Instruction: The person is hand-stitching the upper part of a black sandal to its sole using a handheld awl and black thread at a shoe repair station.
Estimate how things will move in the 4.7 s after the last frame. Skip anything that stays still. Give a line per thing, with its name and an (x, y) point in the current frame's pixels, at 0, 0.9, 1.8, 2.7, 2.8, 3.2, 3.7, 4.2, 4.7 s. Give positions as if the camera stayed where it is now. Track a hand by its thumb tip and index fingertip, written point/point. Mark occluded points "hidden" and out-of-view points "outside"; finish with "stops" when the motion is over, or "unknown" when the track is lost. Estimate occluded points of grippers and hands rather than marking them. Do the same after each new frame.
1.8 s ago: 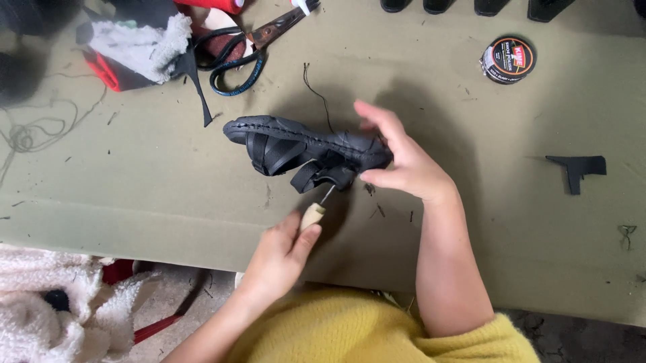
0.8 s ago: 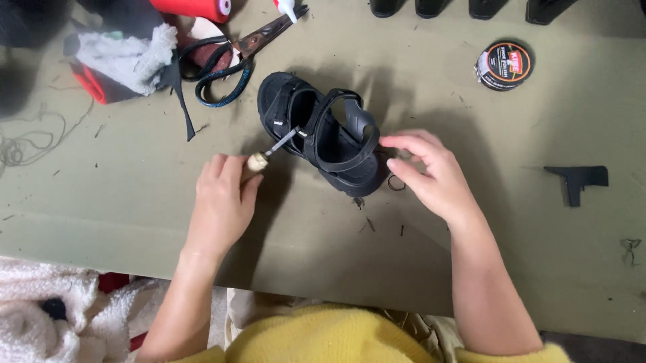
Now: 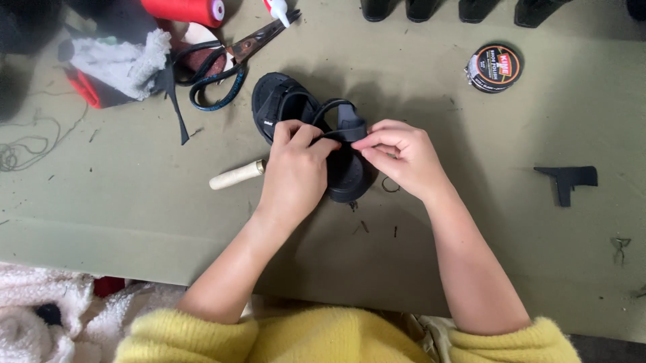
black stitching thread: (389, 185) (348, 155) (344, 152) (347, 151) (347, 152) (346, 154) (348, 155) (344, 163) (331, 159)
left hand: (320, 147)/(333, 148) (340, 162)/(334, 158) (338, 152)/(336, 151) (341, 157)/(338, 157) (339, 156)/(337, 157) (339, 157)/(333, 156) (346, 158)/(338, 159) (336, 172)/(330, 170) (310, 173)/(308, 171)
right hand: (368, 152)/(360, 147) (353, 158)/(353, 150) (353, 158)/(354, 155) (357, 154)/(358, 151) (355, 157)/(354, 153) (353, 159)/(353, 154) (354, 159)/(354, 154) (352, 160)/(353, 155) (350, 155)/(355, 157)

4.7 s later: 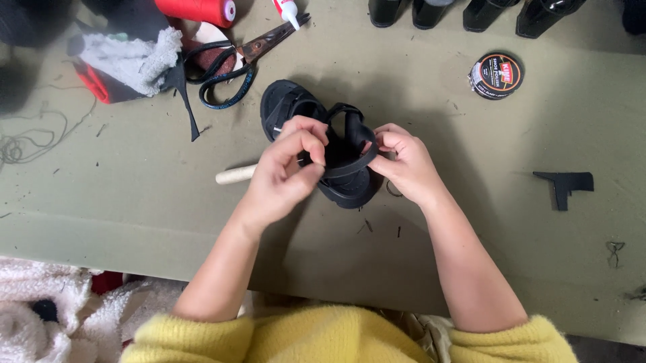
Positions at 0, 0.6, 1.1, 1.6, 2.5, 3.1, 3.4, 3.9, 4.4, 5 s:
black strap sandal: (323, 139) (324, 140) (321, 141) (325, 149) (332, 132) (330, 149) (335, 169) (342, 164) (343, 155) (342, 154)
black stitching thread: (343, 159) (393, 191) (394, 189) (395, 190) (406, 165) (402, 133) (411, 186) (418, 165) (416, 155) (408, 128)
left hand: (325, 171)/(322, 169) (334, 173)/(338, 161) (306, 199)/(313, 207) (366, 126)/(371, 109) (286, 210)/(278, 178) (256, 149)/(258, 115) (352, 140)/(348, 129) (357, 128)/(349, 134) (360, 114)/(349, 125) (360, 112)/(349, 123)
right hand: (360, 156)/(365, 159) (365, 160)/(366, 159) (365, 154)/(367, 159) (382, 181)/(384, 171) (403, 126)/(402, 128) (411, 126)/(410, 134) (395, 145)/(399, 147) (447, 148)/(433, 165) (431, 152)/(418, 148) (414, 129)/(407, 126)

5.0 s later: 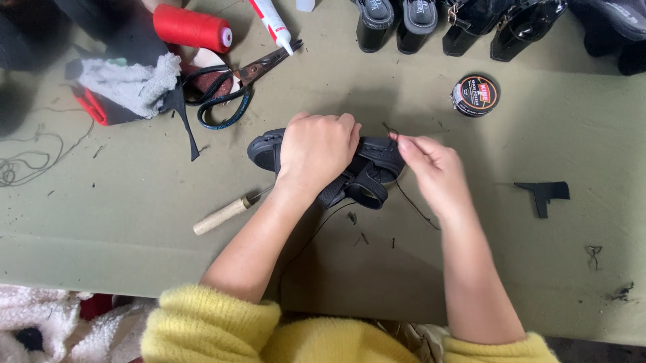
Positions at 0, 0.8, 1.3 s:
black stitching thread: (396, 141) (403, 163) (405, 151)
left hand: (351, 127)/(341, 137) (347, 135)/(333, 148) (346, 137)/(328, 155)
right hand: (402, 142)/(395, 139) (424, 142)/(414, 162) (445, 128)/(436, 135)

